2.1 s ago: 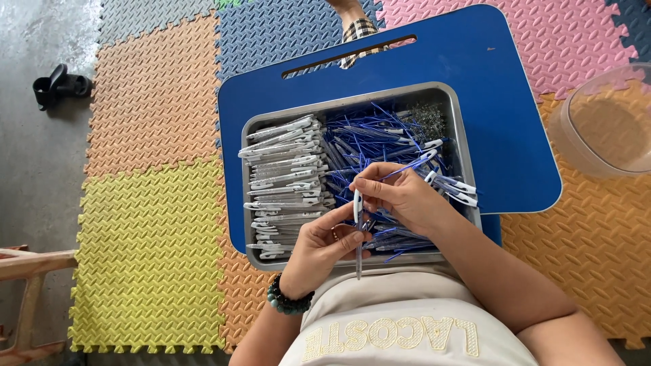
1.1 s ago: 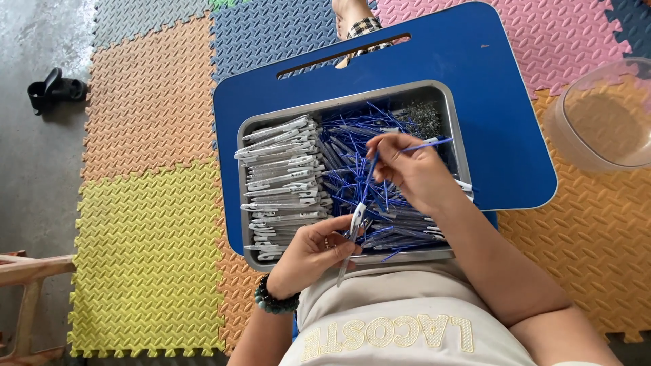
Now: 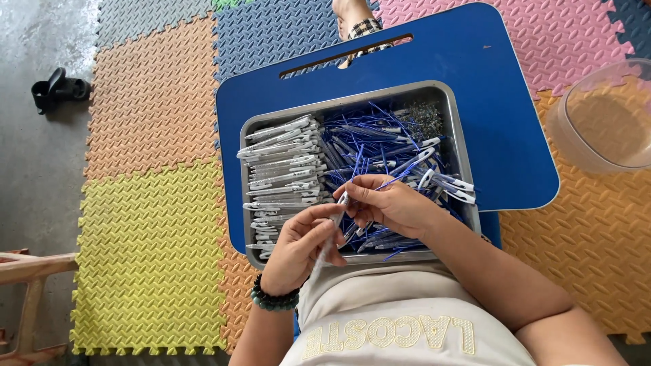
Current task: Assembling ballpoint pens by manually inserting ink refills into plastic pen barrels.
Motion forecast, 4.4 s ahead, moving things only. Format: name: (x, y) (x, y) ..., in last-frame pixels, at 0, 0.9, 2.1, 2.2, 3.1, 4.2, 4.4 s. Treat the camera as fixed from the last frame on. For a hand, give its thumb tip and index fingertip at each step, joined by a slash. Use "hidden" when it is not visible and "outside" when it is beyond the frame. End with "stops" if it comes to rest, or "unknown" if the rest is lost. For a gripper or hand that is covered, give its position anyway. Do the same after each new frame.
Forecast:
clear pen barrel with white clip: (329, 238) (291, 234) hidden hidden hidden hidden hidden
clear pen barrel with white clip: hidden hidden hidden hidden (356, 204) (343, 209) (340, 200)
blue ink refill: (389, 183) (383, 184) hidden hidden (418, 195) hidden hidden
left hand: (328, 224)/(339, 207) (293, 213)/(306, 214) (340, 184)/(340, 176) (348, 195)/(352, 190) (355, 208)/(357, 193) (341, 203)/(342, 182) (341, 198)/(337, 178)
right hand: (351, 186)/(339, 193) (360, 178)/(349, 187) (431, 140)/(433, 144) (437, 143)/(439, 144) (372, 198)/(364, 182) (382, 172)/(396, 174) (386, 173)/(397, 177)

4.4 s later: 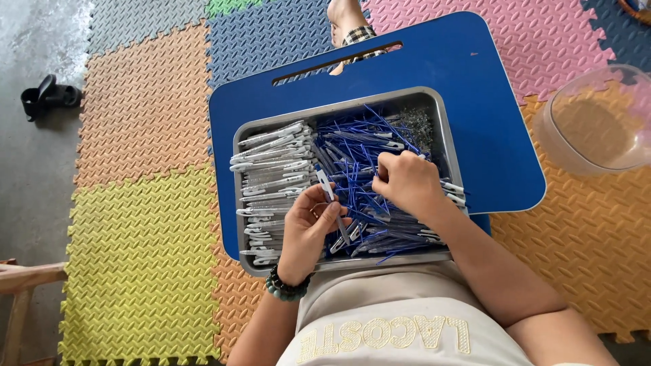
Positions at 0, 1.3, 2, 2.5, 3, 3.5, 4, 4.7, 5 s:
clear pen barrel with white clip: (334, 206) (346, 211) (344, 211) (352, 225) (337, 239) (334, 243) (321, 241) (299, 249) (294, 249)
blue ink refill: hidden (393, 191) (379, 221) (393, 170) (434, 134) (375, 197) (376, 198) (376, 184) (379, 181)
left hand: (335, 204)/(331, 185) (344, 208)/(344, 184) (343, 213)/(336, 187) (352, 223)/(353, 199) (338, 236)/(341, 211) (333, 225)/(345, 207) (316, 229)/(329, 224) (297, 233)/(309, 232) (291, 234)/(303, 231)
right hand: (379, 179)/(390, 183) (351, 203)/(356, 193) (346, 207)/(348, 208) (354, 184)/(355, 184) (388, 134)/(383, 139) (353, 192)/(334, 200) (358, 190)/(336, 195) (375, 174)/(358, 179) (379, 165)/(366, 174)

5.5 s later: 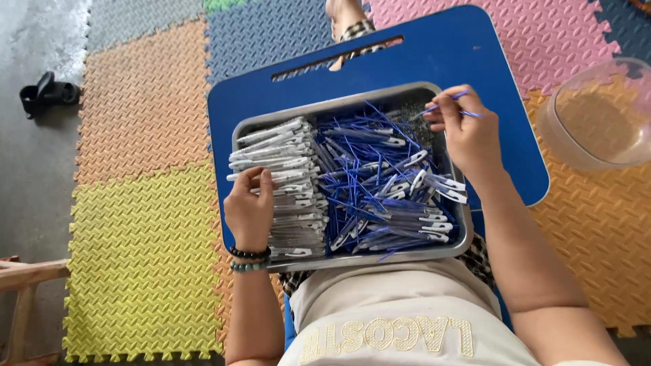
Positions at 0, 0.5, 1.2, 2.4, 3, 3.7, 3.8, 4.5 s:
clear pen barrel with white clip: hidden hidden hidden (350, 220) (350, 215) (359, 231) (356, 232) (341, 244)
blue ink refill: (454, 111) (421, 137) (487, 105) (398, 218) (394, 234) (414, 176) (414, 176) hidden
left hand: (264, 171)/(262, 171) (324, 144)/(326, 140) (379, 142)/(378, 136) (345, 219)/(345, 190) (345, 218)/(340, 190) (354, 225)/(357, 199) (352, 226)/(356, 200) (338, 234)/(340, 202)
right hand: (443, 95)/(438, 102) (392, 128)/(394, 143) (438, 120)/(453, 114) (357, 221)/(360, 215) (354, 216)/(361, 218) (364, 174)/(367, 182) (366, 169)/(366, 177) (358, 175)/(370, 150)

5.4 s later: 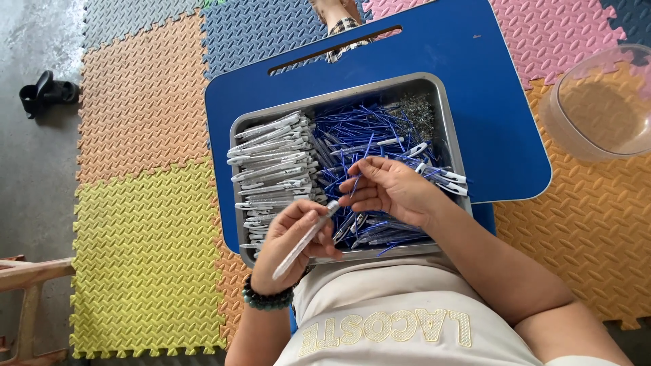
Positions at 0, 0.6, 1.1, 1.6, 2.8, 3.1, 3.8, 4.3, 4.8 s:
clear pen barrel with white clip: (305, 240) (269, 162) hidden hidden hidden hidden hidden hidden hidden
clear pen barrel with white clip: (368, 146) (368, 146) (368, 146) (353, 152) (349, 208) (352, 210) (354, 207) (358, 215) (357, 224)
blue ink refill: (358, 178) (446, 85) (418, 99) hidden (395, 183) (393, 200) (397, 224) (410, 168) (414, 157)
left hand: (310, 212)/(323, 210) (244, 169)/(240, 168) (257, 159)/(246, 152) (294, 165)/(292, 154) (347, 208)/(348, 175) (350, 213)/(348, 179) (351, 216)/(342, 182) (353, 215)/(351, 179) (352, 224)/(356, 191)
right hand: (366, 159)/(354, 171) (437, 85)/(431, 94) (410, 103)/(410, 106) (380, 139)/(382, 139) (364, 191)/(368, 187) (361, 204)/(364, 201) (360, 205)/(367, 210) (373, 172)/(372, 158) (365, 165)/(363, 168)

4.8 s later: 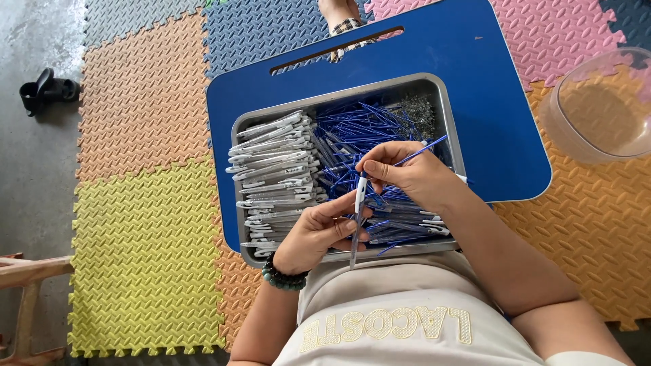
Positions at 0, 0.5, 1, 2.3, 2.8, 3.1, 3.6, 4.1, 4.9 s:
clear pen barrel with white clip: (357, 222) (356, 223) (355, 219) (347, 221) (345, 223) (340, 232) (332, 231) (313, 234) (256, 174)
blue ink refill: (413, 156) (412, 149) (401, 141) (390, 141) (380, 146) (405, 104) (383, 140) (363, 172) (433, 110)
blue ink refill with blue plunger: hidden hidden hidden (365, 174) (359, 176) (381, 146) hidden hidden hidden
left hand: (352, 223)/(356, 189) (352, 223)/(356, 191) (353, 221)/(356, 189) (344, 221)/(349, 193) (343, 221)/(350, 195) (337, 229)/(343, 195) (329, 216)/(340, 187) (316, 210)/(331, 196) (253, 179)/(259, 166)
right hand: (365, 163)/(363, 166) (364, 165)/(364, 168) (360, 167)/(370, 172) (370, 158)/(373, 162) (364, 169)/(359, 166) (388, 120)/(382, 111) (352, 176)/(334, 182) (384, 142)/(369, 159) (438, 83)/(423, 97)

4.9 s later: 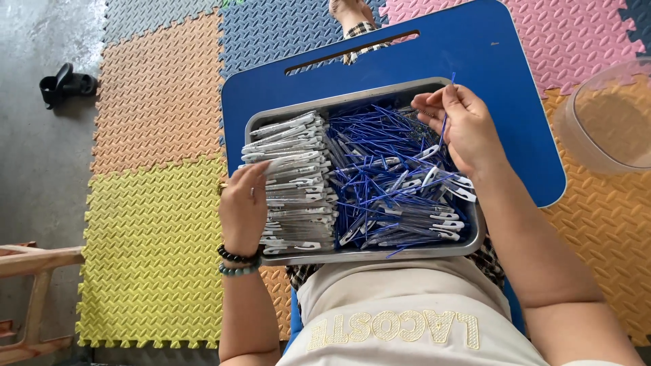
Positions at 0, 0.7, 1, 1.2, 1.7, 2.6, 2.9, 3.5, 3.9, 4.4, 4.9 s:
clear pen barrel with white clip: hidden hidden hidden hidden (338, 191) (362, 209) (361, 209) (361, 208) (362, 208) (366, 225) (350, 234)
blue ink refill: (447, 112) (389, 110) (365, 109) (349, 108) (354, 246) (401, 195) (404, 197) (404, 205) (407, 208) (420, 162) (465, 123)
blue ink refill with blue plunger: hidden hidden hidden hidden hidden hidden hidden hidden hidden (375, 180) (401, 147)
left hand: (263, 176)/(270, 163) (315, 183)/(302, 154) (318, 186)/(302, 154) (325, 187)/(295, 149) (329, 188)/(335, 169) (359, 210)/(362, 187) (358, 209)/(361, 187) (358, 209)/(359, 187) (358, 207)/(360, 185) (364, 222)/(371, 197) (351, 232)/(361, 207)
right hand: (453, 85)/(436, 99) (336, 133)/(341, 131) (341, 137)/(344, 136) (339, 123)/(338, 121) (350, 233)/(333, 237) (371, 200)/(370, 198) (369, 201)/(373, 199) (367, 202)/(374, 201) (368, 203)/(373, 200) (378, 168)/(377, 173) (432, 105)/(419, 105)

